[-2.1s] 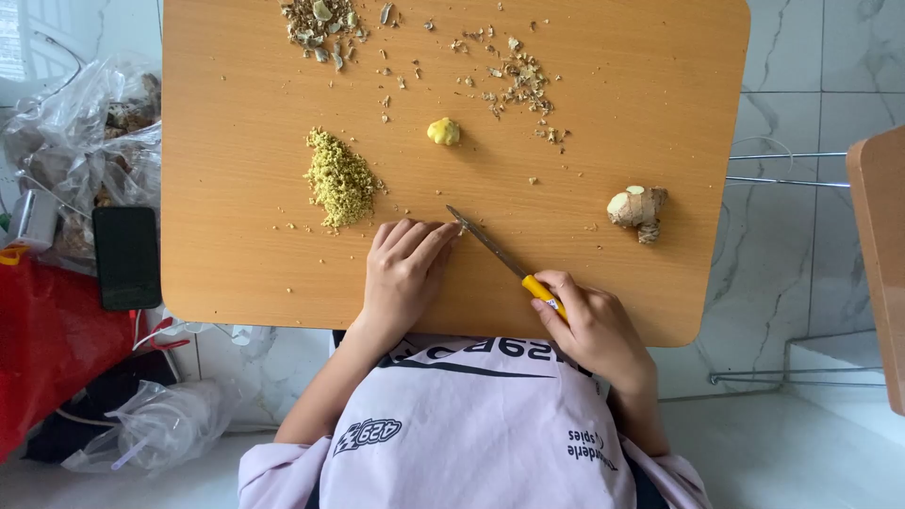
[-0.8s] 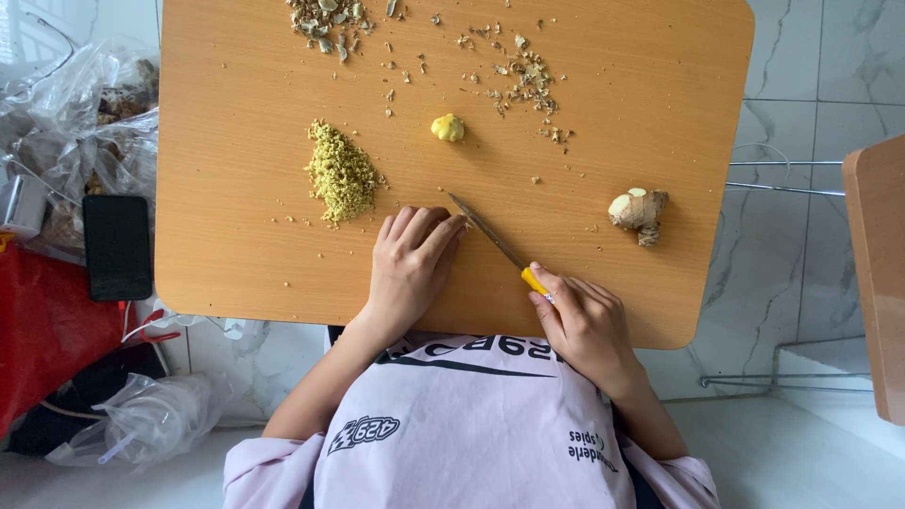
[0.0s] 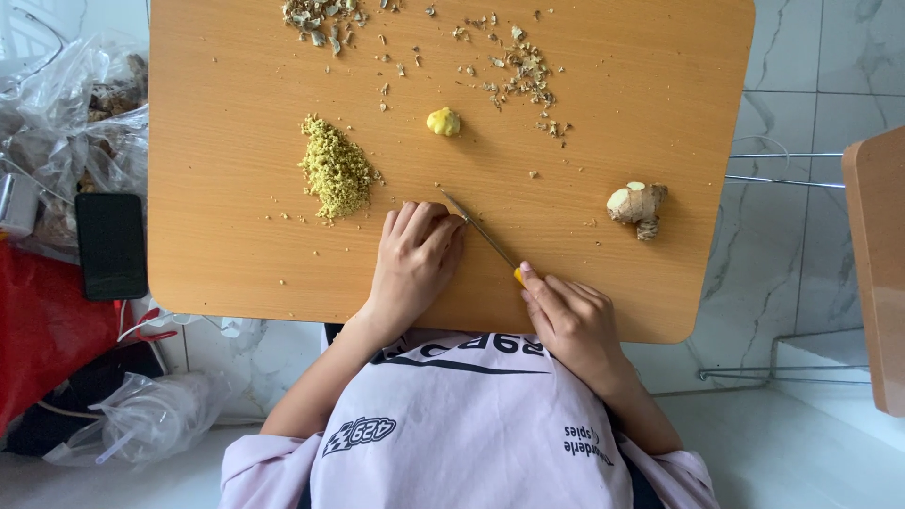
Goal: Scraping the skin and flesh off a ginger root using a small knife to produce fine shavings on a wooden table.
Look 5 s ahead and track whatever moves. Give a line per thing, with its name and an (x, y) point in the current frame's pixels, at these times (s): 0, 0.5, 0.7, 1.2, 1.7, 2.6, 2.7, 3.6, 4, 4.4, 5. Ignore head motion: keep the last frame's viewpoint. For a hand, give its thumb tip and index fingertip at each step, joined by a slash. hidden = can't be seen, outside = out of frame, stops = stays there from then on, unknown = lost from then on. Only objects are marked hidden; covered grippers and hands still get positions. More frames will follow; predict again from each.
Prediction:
left hand: (458, 227)/(458, 230) (459, 222)/(459, 225) (458, 222)/(456, 227) (459, 222)/(453, 226) (457, 223)/(454, 228) (454, 219)/(452, 221) (453, 218)/(451, 223) (441, 219)/(445, 219) stops
right hand: (527, 291)/(518, 270) (516, 285)/(507, 260) (510, 273)/(501, 250) (523, 280)/(517, 258) (519, 283)/(511, 263) (513, 277)/(506, 254) stops

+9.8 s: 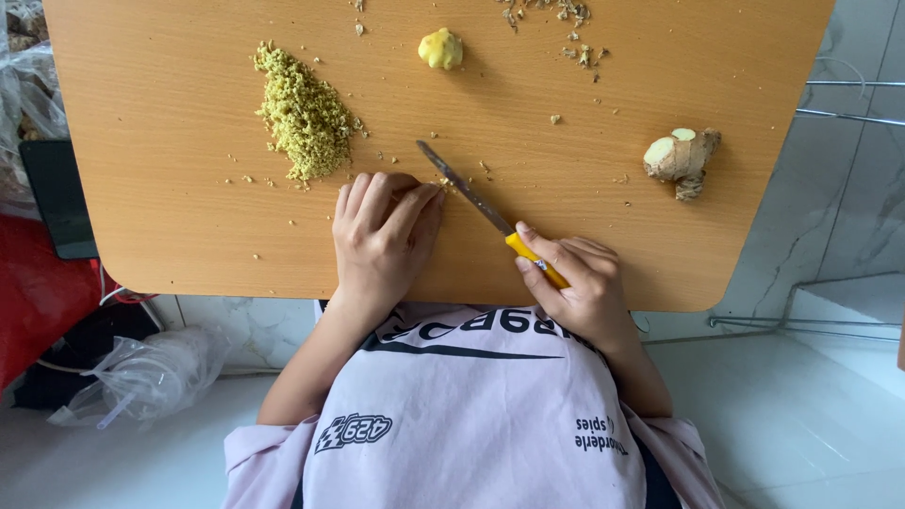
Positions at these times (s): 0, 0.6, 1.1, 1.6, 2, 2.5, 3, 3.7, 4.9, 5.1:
small knife with yellow handle: (496, 221) (495, 220) (491, 222) (496, 217) (494, 220) (492, 220) (494, 223) (515, 218) (488, 225) (487, 223)
left hand: (436, 188)/(433, 194) (440, 188)/(438, 185) (439, 186)/(434, 185) (438, 184)/(436, 182) (437, 183)/(428, 146) (437, 185)/(437, 155) (436, 179)/(437, 155) (421, 182)/(440, 152) (405, 186)/(434, 160) (404, 186)/(433, 155)
right hand: (521, 256)/(515, 228) (521, 254)/(513, 228) (518, 253)/(508, 229) (523, 254)/(517, 226) (520, 256)/(511, 227) (521, 257)/(509, 230) (522, 260)/(510, 228) (539, 256)/(531, 228) (519, 262)/(509, 231) (517, 259)/(507, 229)

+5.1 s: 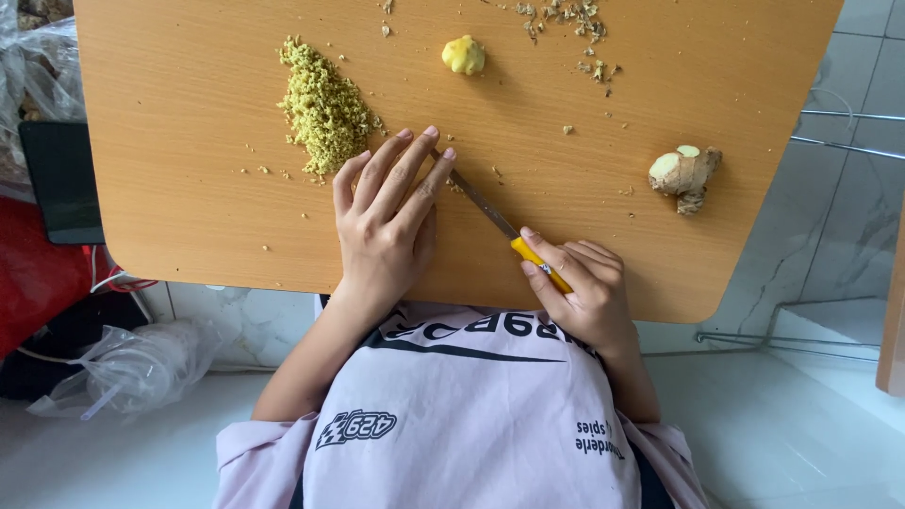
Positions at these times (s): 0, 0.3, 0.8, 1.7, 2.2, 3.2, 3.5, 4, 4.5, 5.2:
small knife with yellow handle: (502, 225) (501, 225) (509, 205) (503, 215) stops
right hand: (529, 261)/(522, 231) (530, 259)/(520, 231) (550, 232)/(535, 208) (537, 245)/(526, 217) (535, 250)/(525, 223) (534, 251)/(527, 222) (533, 250)/(524, 223) (533, 249)/(525, 219) stops

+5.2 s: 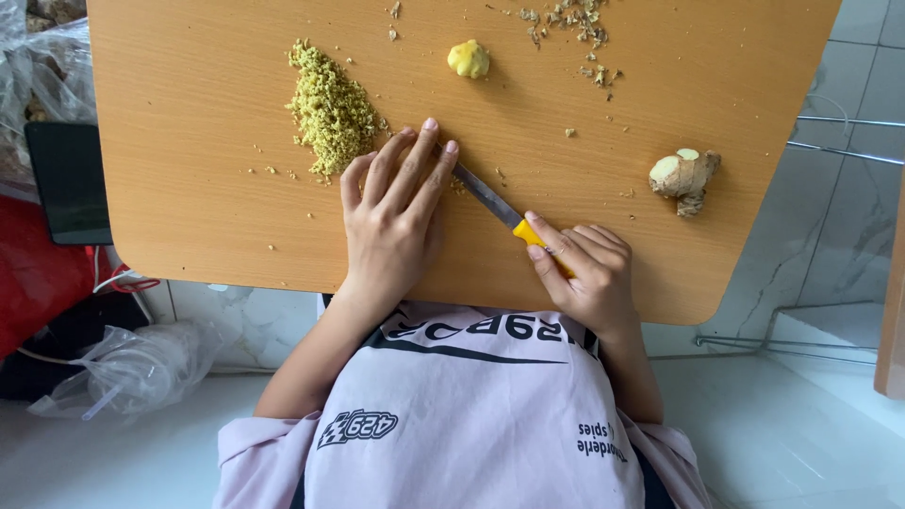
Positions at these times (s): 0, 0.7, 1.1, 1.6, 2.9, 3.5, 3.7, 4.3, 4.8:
left hand: (438, 179)/(458, 151) (426, 185)/(454, 146) (426, 185)/(453, 146) (423, 184)/(455, 150) (421, 186)/(451, 152) (422, 182)/(450, 156) (423, 183)/(449, 155) (420, 187)/(439, 135) (410, 187)/(443, 150)

